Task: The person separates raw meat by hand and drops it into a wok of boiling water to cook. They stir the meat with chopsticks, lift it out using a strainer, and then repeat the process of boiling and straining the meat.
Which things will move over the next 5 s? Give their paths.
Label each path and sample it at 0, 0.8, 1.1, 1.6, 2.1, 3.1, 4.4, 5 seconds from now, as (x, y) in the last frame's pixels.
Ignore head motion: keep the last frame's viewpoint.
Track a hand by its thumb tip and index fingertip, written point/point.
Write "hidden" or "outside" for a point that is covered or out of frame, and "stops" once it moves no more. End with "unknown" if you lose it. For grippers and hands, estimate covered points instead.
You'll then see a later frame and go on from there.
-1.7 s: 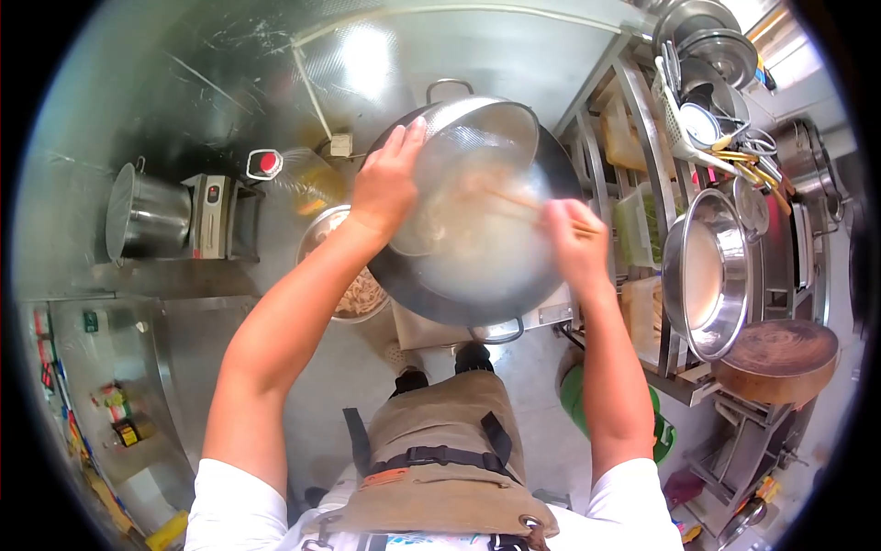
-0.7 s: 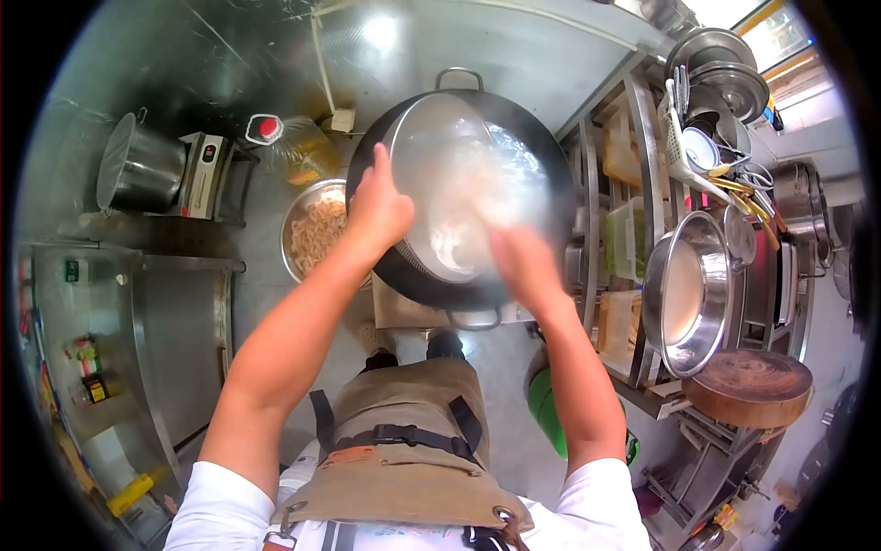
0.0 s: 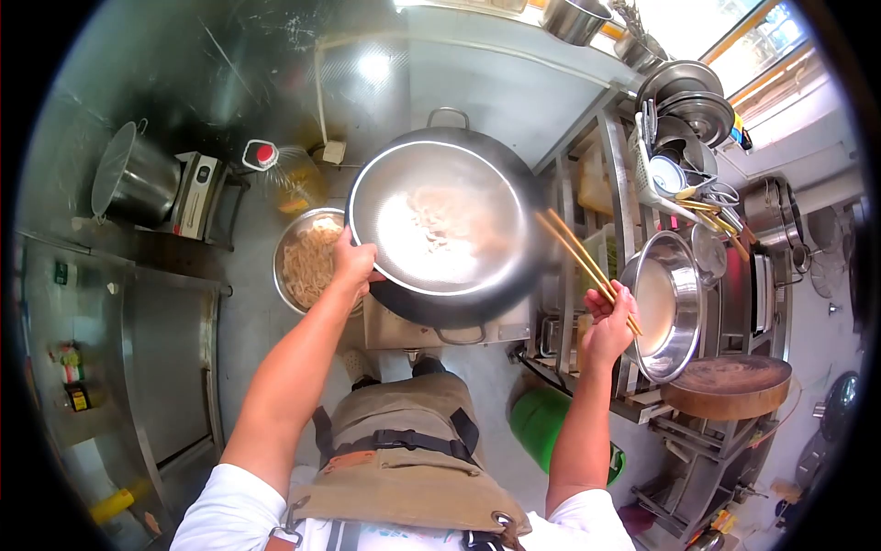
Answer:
round steel mesh strainer: (438, 218) (392, 225) (395, 214) (377, 218) (387, 221) (231, 243) (345, 140) (464, 177)
pair of long wooden chopsticks: (591, 271) (541, 236) (557, 297) (506, 291) (512, 320) (540, 335) (543, 314) (543, 352)
left hand: (375, 247)/(368, 222) (313, 266)/(313, 230) (320, 261)/(316, 226) (313, 268)/(302, 237) (325, 262)/(314, 236) (175, 283)/(178, 263) (259, 105)/(297, 58) (434, 124)/(451, 97)
right hand: (623, 289)/(611, 283) (556, 243)/(542, 238) (566, 314)/(557, 304) (510, 309)/(508, 298) (531, 333)/(526, 317) (586, 373)/(573, 359) (576, 334)/(562, 326) (567, 362)/(556, 356)

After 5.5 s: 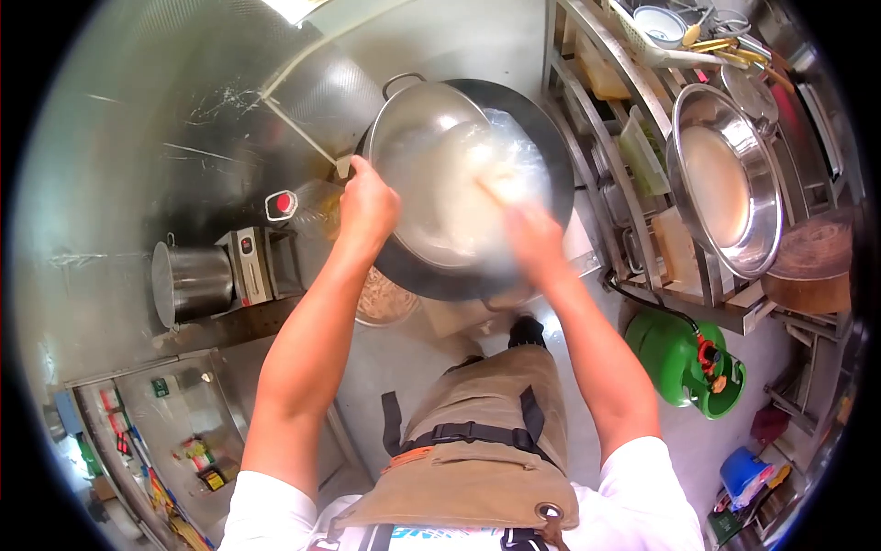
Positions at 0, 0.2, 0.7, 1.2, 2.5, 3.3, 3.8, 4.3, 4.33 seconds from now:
round steel mesh strainer: (435, 174) (452, 179) (446, 179) (369, 147) (448, 188) (397, 201) (365, 224) (375, 214) (373, 214)
pair of long wooden chopsticks: (515, 214) (518, 234) (603, 227) (589, 231) (614, 224) (615, 236) (591, 229) (553, 259) (552, 259)
left hand: (378, 188)/(356, 165) (383, 207)/(377, 187) (390, 233)/(390, 215) (288, 189)/(290, 161) (394, 232)/(386, 208) (340, 270)/(330, 246) (310, 278)/(306, 252) (296, 262)/(290, 232) (295, 262)/(289, 232)
right hand: (514, 216)/(514, 212) (534, 243)/(530, 238) (657, 245)/(638, 235) (631, 238)/(613, 233) (663, 237)/(647, 230) (676, 255)/(655, 246) (667, 251)/(639, 242) (620, 270)/(594, 264) (621, 271)/(595, 264)

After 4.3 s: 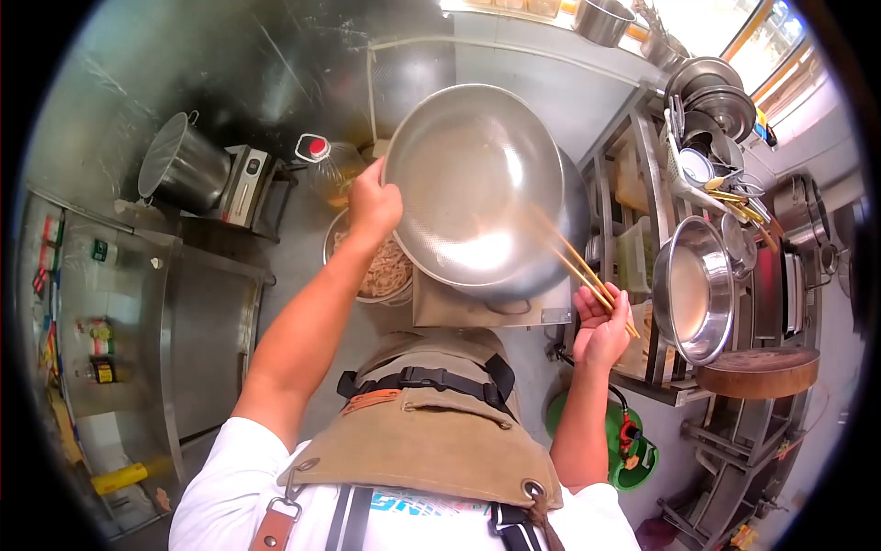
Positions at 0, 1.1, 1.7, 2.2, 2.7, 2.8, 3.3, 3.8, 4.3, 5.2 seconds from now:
round steel mesh strainer: (474, 185) (304, 185) (319, 221) (301, 228) (277, 257) (283, 265) (415, 146) (494, 168) (502, 207) (498, 191)
pair of long wooden chopsticks: (584, 273) (580, 296) (579, 297) (601, 237) (504, 205) (488, 192) (579, 203) (590, 288) (631, 282) (629, 289)
left hand: (388, 183)/(393, 159) (248, 204)/(247, 196) (303, 186)/(301, 184) (249, 225)/(249, 227) (205, 310)/(208, 308) (209, 318)/(212, 304) (355, 150)/(366, 103) (471, 143)/(486, 115) (463, 208)/(465, 187) (441, 203)/(445, 186)
right hand: (626, 295)/(610, 286) (628, 331)/(612, 318) (624, 326)/(609, 316) (613, 233)/(604, 236) (524, 191)/(514, 200) (519, 185)/(506, 192) (615, 211)/(600, 211) (631, 297)/(617, 296) (667, 308)/(656, 303) (663, 313)/(652, 308)

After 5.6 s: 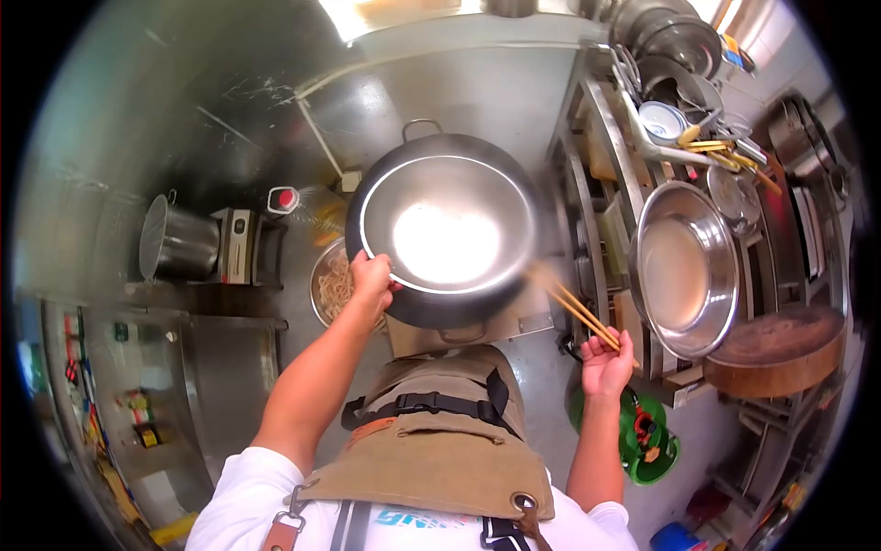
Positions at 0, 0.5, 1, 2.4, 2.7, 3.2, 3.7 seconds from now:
pair of long wooden chopsticks: (577, 309) (522, 289) (315, 319) (341, 312) (384, 315) (432, 322) hidden
left hand: (386, 261)/(384, 247) (399, 275)/(394, 269) (291, 359)/(293, 357) (304, 347)/(308, 345) (298, 347)/(303, 343) (288, 354)/(291, 352) (291, 357)/(292, 360)
right hand: (627, 333)/(612, 330) (586, 306)/(568, 307) (318, 325)/(318, 319) (338, 334)/(340, 326) (381, 318)/(385, 312) (433, 343)/(436, 340) (563, 366)/(592, 367)

